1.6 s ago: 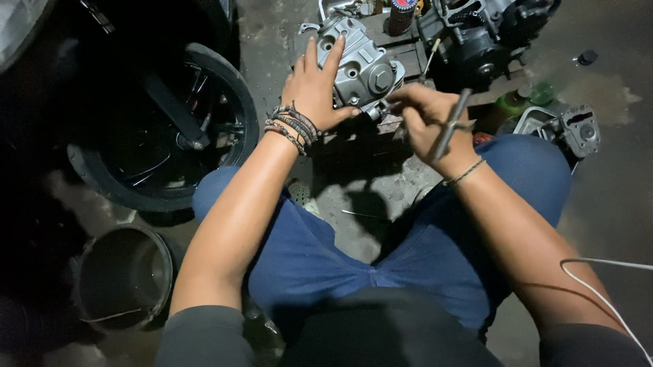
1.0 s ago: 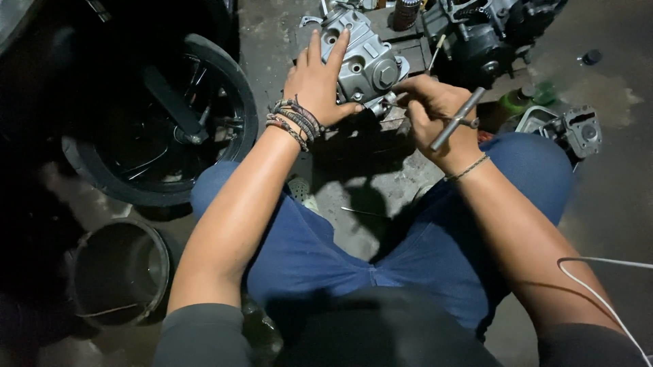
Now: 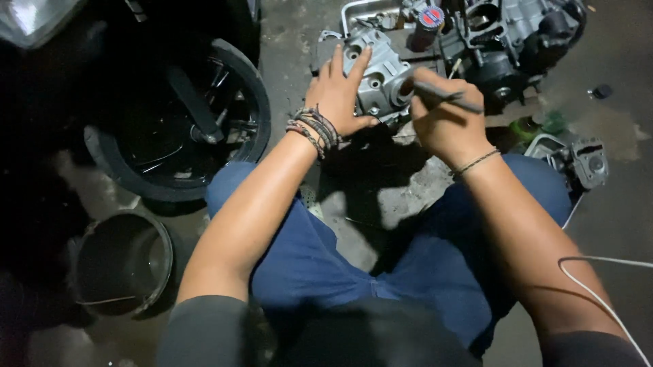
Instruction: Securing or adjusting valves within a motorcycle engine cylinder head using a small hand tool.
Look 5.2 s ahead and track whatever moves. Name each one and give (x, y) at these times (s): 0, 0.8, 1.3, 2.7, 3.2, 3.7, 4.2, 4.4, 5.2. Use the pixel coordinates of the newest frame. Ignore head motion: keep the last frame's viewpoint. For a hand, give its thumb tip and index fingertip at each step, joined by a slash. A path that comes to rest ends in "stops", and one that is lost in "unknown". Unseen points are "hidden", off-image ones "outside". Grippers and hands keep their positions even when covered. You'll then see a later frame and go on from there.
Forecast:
T-handle socket wrench: (431, 93) (411, 48) (415, 52) (455, 91) (451, 92) (433, 82) (413, 84) (461, 68) (470, 93)
right hand: (417, 100)/(407, 93) (399, 54)/(405, 64) (403, 59)/(406, 72) (421, 81)/(412, 81) (420, 82)/(413, 83) (410, 76)/(403, 76) (402, 85)/(399, 79) (440, 64)/(430, 62) (474, 66)/(456, 71)

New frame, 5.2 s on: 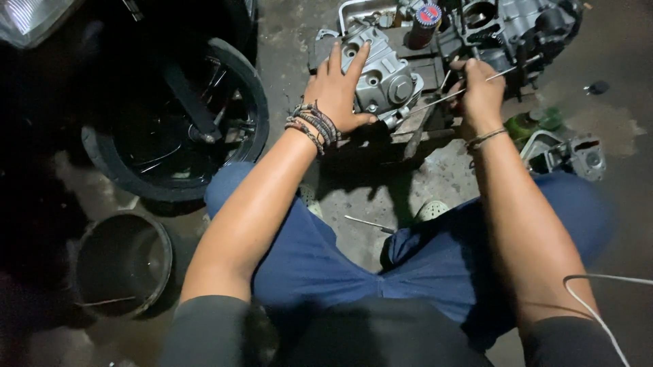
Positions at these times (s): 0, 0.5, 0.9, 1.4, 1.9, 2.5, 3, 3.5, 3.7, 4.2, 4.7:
T-handle socket wrench: (469, 88) (459, 83) (459, 84) (451, 73) (436, 85) (451, 79) (464, 84) (449, 95) (443, 107) stops
left hand: (368, 118)/(367, 42) (368, 118)/(367, 43) (368, 118)/(367, 43) (366, 120)/(366, 46) (350, 85)/(333, 37) (354, 84)/(335, 44) (353, 85)/(334, 45) stops
right hand: (473, 61)/(455, 66) (456, 61)/(437, 70) (460, 58)/(440, 66) (439, 59)/(430, 62) (424, 73)/(421, 76) (449, 60)/(444, 61) (475, 54)/(458, 56) (463, 66)/(442, 69) (465, 80)/(443, 81) (465, 82)/(442, 83) (462, 85)/(439, 86)

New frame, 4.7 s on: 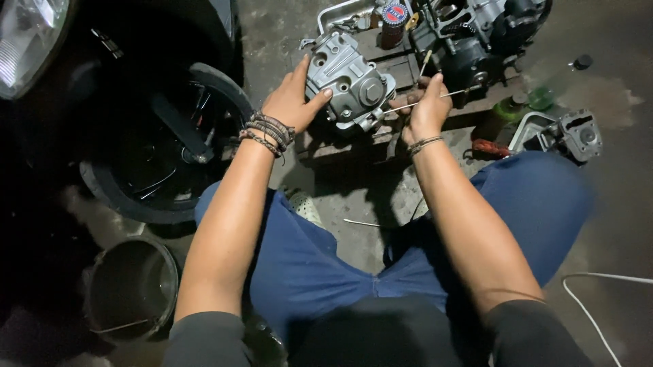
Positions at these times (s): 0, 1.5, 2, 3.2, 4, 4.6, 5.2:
T-handle socket wrench: (424, 101) (423, 96) (427, 101) (423, 87) (417, 74) (418, 82) (419, 95)
right hand: (442, 76)/(421, 80) (439, 68)/(418, 73) (442, 79)/(422, 80) (428, 60)/(411, 67) (410, 52)/(409, 56) (411, 65)/(412, 63) (428, 68)/(416, 71)

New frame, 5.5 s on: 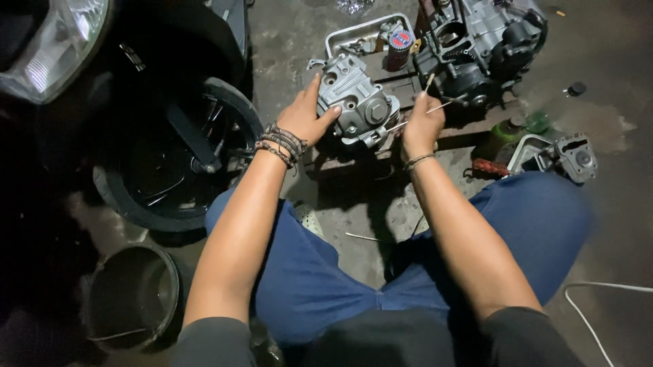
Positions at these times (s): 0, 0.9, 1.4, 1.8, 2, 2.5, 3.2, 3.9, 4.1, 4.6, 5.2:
T-handle socket wrench: (420, 115) (426, 108) (435, 101) (427, 102) (428, 104) (429, 101) (425, 102) (427, 97) (425, 98) (427, 102) (411, 105)
right hand: (421, 93)/(415, 102) (430, 94)/(420, 101) (438, 83)/(432, 90) (429, 86)/(424, 90) (430, 86)/(423, 93) (428, 87)/(421, 87) (422, 85)/(421, 87) (427, 80)/(425, 79) (423, 83)/(422, 82) (427, 85)/(424, 83) (405, 98)/(404, 96)

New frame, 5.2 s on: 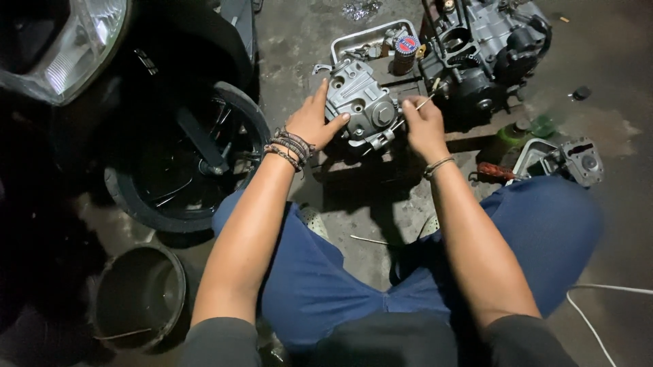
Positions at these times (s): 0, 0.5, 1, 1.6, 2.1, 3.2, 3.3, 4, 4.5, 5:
T-handle socket wrench: (416, 109) (421, 113) (422, 112) (438, 115) (430, 110) (436, 108) (428, 109) (433, 106) (429, 105) (437, 104)
left hand: (347, 115)/(324, 82) (350, 115)/(325, 80) (352, 120)/(324, 80) (352, 123)/(324, 79) stops
right hand: (410, 102)/(409, 100) (416, 104)/(413, 105) (420, 101)/(417, 97) (443, 98)/(442, 94) (435, 94)/(434, 92) (438, 91)/(435, 84) (430, 95)/(428, 89) (431, 93)/(430, 84) (432, 92)/(432, 82) (441, 84)/(446, 81)

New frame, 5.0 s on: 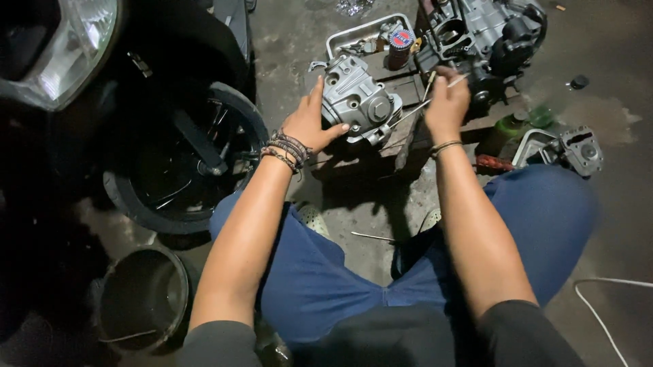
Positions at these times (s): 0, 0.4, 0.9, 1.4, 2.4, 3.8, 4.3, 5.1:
T-handle socket wrench: (431, 100) (442, 103) (441, 99) (441, 99) (412, 97) (414, 112) (426, 111) (426, 113)
right hand: (434, 80)/(439, 76) (447, 81)/(445, 76) (449, 82)/(444, 73) (448, 83)/(443, 76) (411, 81)/(405, 82) (412, 102)/(409, 104) (430, 97)/(426, 94) (431, 99)/(427, 94)

